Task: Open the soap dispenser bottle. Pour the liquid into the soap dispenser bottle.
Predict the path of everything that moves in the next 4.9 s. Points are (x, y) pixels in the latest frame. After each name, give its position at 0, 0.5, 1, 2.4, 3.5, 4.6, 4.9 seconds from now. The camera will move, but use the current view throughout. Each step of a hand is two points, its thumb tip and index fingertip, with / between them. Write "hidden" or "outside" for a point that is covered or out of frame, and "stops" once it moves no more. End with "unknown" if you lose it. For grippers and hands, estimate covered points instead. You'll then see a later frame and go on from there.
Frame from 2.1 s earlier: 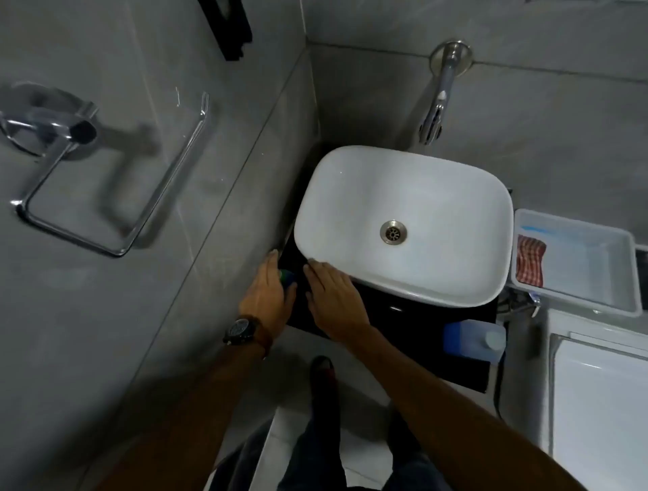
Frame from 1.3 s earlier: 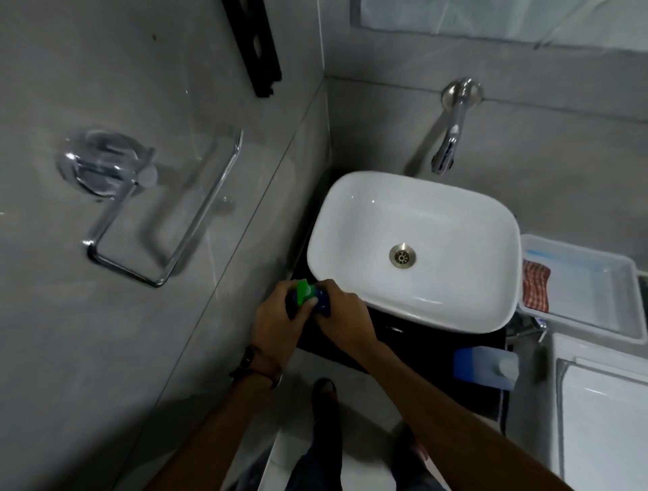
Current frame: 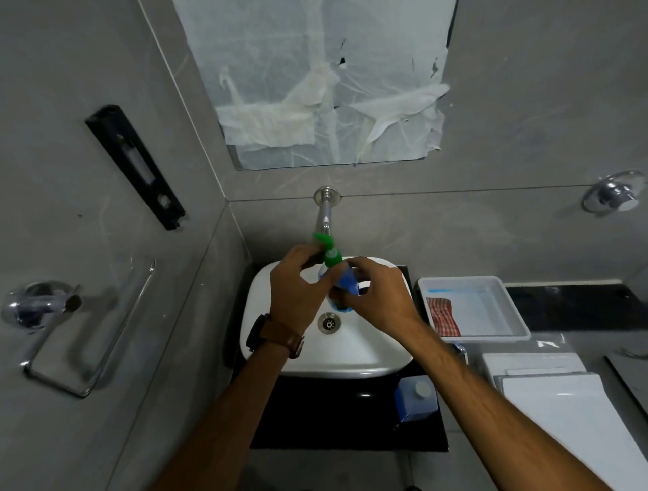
small blue soap dispenser bottle: (344, 284) (364, 304) (348, 374) (318, 402) stops
green pump head with tube: (330, 251) (248, 293) (273, 400) (274, 385) stops
large square refill bottle: (416, 399) (416, 399) (416, 399) (416, 399) (422, 384) (409, 265) (404, 262)
white screw cap: (423, 389) (423, 389) (423, 389) (423, 389) (424, 369) (414, 207) (407, 207)
left hand: (341, 265)/(327, 246) (257, 289)/(252, 291) (283, 394)/(283, 404) (308, 444)/(312, 456) (425, 380)/(415, 351) (413, 216)/(412, 182) (415, 224)/(403, 187)
right hand: (334, 291)/(345, 262) (354, 316)/(363, 290) (346, 390)/(349, 360) (378, 448)/(375, 429) (418, 410)/(422, 361) (410, 279)/(418, 227) (406, 279)/(415, 228)

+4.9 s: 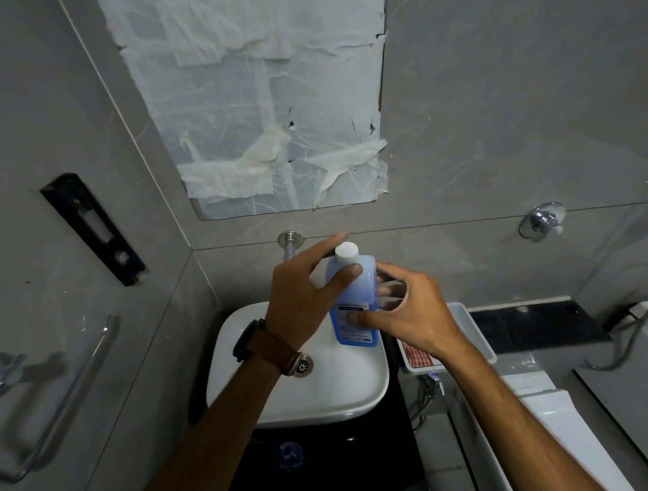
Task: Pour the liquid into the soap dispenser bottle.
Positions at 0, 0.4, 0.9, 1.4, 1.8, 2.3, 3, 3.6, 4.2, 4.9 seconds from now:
small blue soap dispenser bottle: (291, 456) (291, 456) (291, 456) (291, 456) (291, 456) (291, 456) (293, 387) (304, 340) stops
large square refill bottle: (353, 301) (362, 338) (375, 432) (379, 438) (378, 438) (376, 438) (370, 374) (352, 290) (353, 283) (355, 280)
white screw cap: (346, 252) (300, 291) (291, 460) (332, 452) (331, 440) (331, 450) stops
left hand: (354, 267)/(342, 235) (311, 302)/(297, 280) (302, 476)/(292, 451) (336, 463)/(334, 446) (339, 464)/(328, 433) (289, 480)/(275, 437) (304, 402)/(294, 372) (313, 347)/(305, 322) (314, 339)/(306, 316) (314, 343)/(299, 305)
right hand: (353, 318)/(358, 270) (359, 360)/(367, 307) (376, 461)/(381, 407) (382, 461)/(385, 423) (378, 462)/(381, 418) (381, 470)/(382, 414) (371, 407)/(371, 356) (364, 315)/(351, 267) (364, 303)/(355, 260) (368, 300)/(359, 258)

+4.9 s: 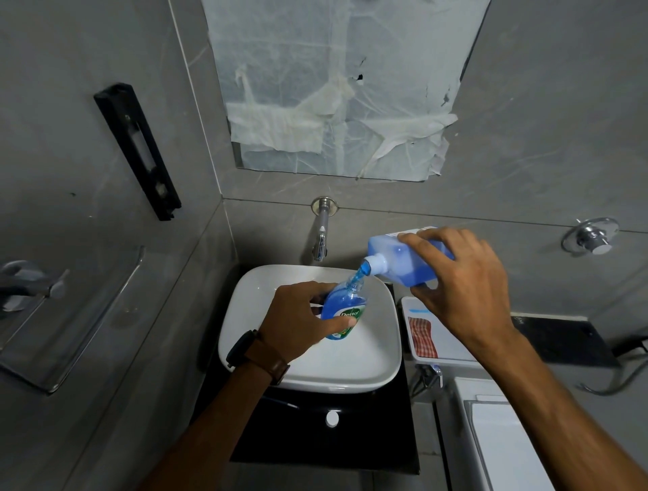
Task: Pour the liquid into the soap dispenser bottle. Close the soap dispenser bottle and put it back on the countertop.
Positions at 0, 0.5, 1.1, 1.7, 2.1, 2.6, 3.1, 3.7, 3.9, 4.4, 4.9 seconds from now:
small blue soap dispenser bottle: (343, 310) (342, 311) (343, 312) (343, 312) (343, 312) (339, 316) (296, 393) (281, 424) (282, 422) (285, 421) (288, 425)
green pump head with tube: (248, 392) (248, 392) (248, 392) (248, 392) (248, 392) (248, 392) (248, 392) (248, 392) (248, 392) (248, 392) (239, 377)
large square refill bottle: (407, 259) (408, 258) (412, 255) (411, 254) (410, 255) (395, 283) (394, 390) (389, 417) stops
left hand: (356, 315)/(343, 273) (351, 315)/(343, 285) (354, 317)/(343, 282) (352, 318)/(343, 288) (350, 318)/(343, 289) (347, 328)/(341, 295) (305, 411)/(303, 376) (283, 444)/(283, 413) (286, 440)/(284, 409) (247, 410)/(244, 413) (256, 386)/(243, 400)
right hand: (414, 283)/(416, 237) (413, 282)/(416, 237) (415, 279)/(418, 234) (412, 280)/(416, 233) (413, 281)/(415, 234) (401, 310)/(397, 261) (391, 420)/(401, 370) (395, 450)/(395, 407) (393, 448)/(397, 407) (369, 485)/(377, 477) (280, 445)/(284, 409)

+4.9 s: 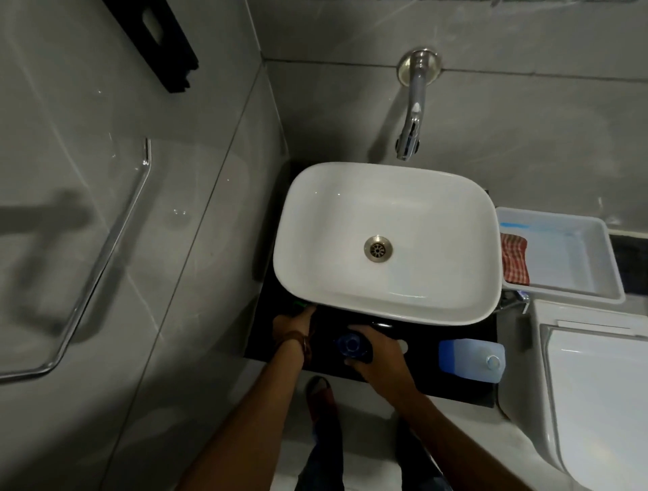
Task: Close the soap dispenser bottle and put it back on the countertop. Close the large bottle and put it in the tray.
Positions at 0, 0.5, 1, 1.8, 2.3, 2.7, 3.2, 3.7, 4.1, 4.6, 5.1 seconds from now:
small blue soap dispenser bottle: (353, 346) (384, 345) (437, 298) (472, 270) (473, 265) (446, 274) (344, 307) (276, 321) (275, 319) stops
green pump head with tube: (301, 306) (283, 298) (424, 273) (503, 242) (504, 237) (466, 254) (329, 291) (256, 318) stops
left hand: (317, 303)/(304, 314) (295, 304)/(283, 294) (433, 294)/(410, 260) (511, 278)/(491, 218) (483, 270)/(471, 214) (468, 276)/(433, 226) (337, 338)/(305, 292) (265, 354)/(265, 337) (263, 354)/(262, 340) (368, 359)/(372, 350) (402, 364)/(411, 350)
right hand: (344, 366)/(349, 331) (371, 366)/(376, 331) (420, 317)/(432, 278) (445, 285)/(461, 240) (443, 279)/(464, 235) (415, 287)/(435, 239) (340, 328)/(336, 284) (270, 334)/(267, 308) (271, 332)/(271, 298) (400, 400)/(396, 387) (470, 389)/(486, 337)

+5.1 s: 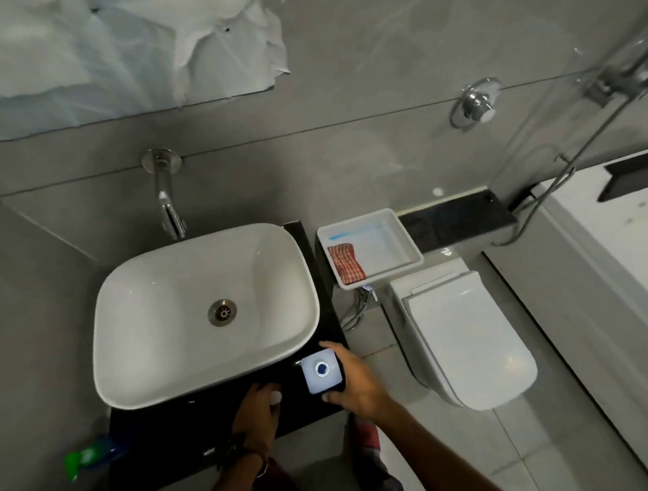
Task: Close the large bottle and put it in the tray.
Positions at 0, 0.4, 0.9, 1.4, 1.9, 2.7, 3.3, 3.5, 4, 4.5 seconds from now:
large square refill bottle: (321, 372) (314, 368) (234, 247) (204, 232) (211, 234) (312, 371) (312, 379) (316, 379) (394, 267) (390, 218)
white screw cap: (275, 397) (264, 367) (185, 187) (174, 143) (160, 150) (310, 362) (314, 376) (317, 375) (399, 257) (394, 209)
left hand: (275, 410)/(279, 392) (275, 374)/(271, 352) (198, 208)/(192, 163) (81, 127)/(83, 81) (138, 178)/(130, 126) (301, 396)/(292, 359) (301, 411)/(283, 375) (308, 406)/(299, 373) (389, 275)/(382, 263) (386, 223)/(381, 214)
right hand: (326, 400)/(323, 347) (308, 398)/(315, 349) (223, 280)/(238, 201) (180, 264)/(210, 164) (186, 268)/(212, 169) (310, 400)/(313, 350) (315, 409)/(328, 352) (325, 401)/(324, 363) (408, 279)/(404, 268) (398, 227)/(396, 223)

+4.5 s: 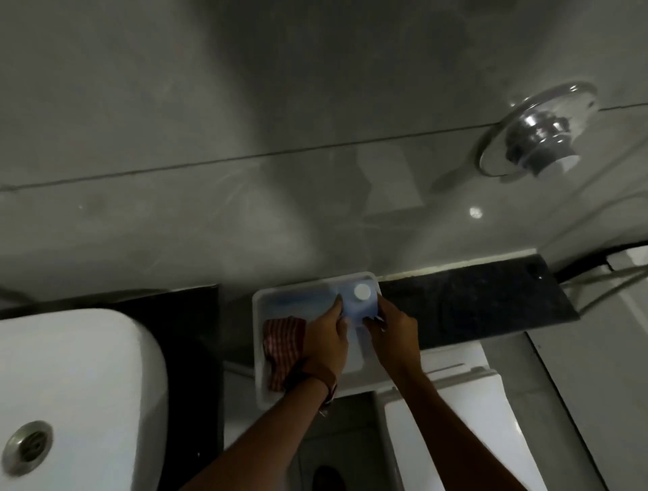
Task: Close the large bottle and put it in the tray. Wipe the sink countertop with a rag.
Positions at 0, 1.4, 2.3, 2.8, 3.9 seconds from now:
red checkered rag: (283, 349) (264, 360) outside outside outside
left hand: (345, 316)/(342, 295) (236, 429)/(220, 390) outside outside outside
right hand: (368, 319)/(368, 310) (264, 390)/(262, 381) outside outside outside

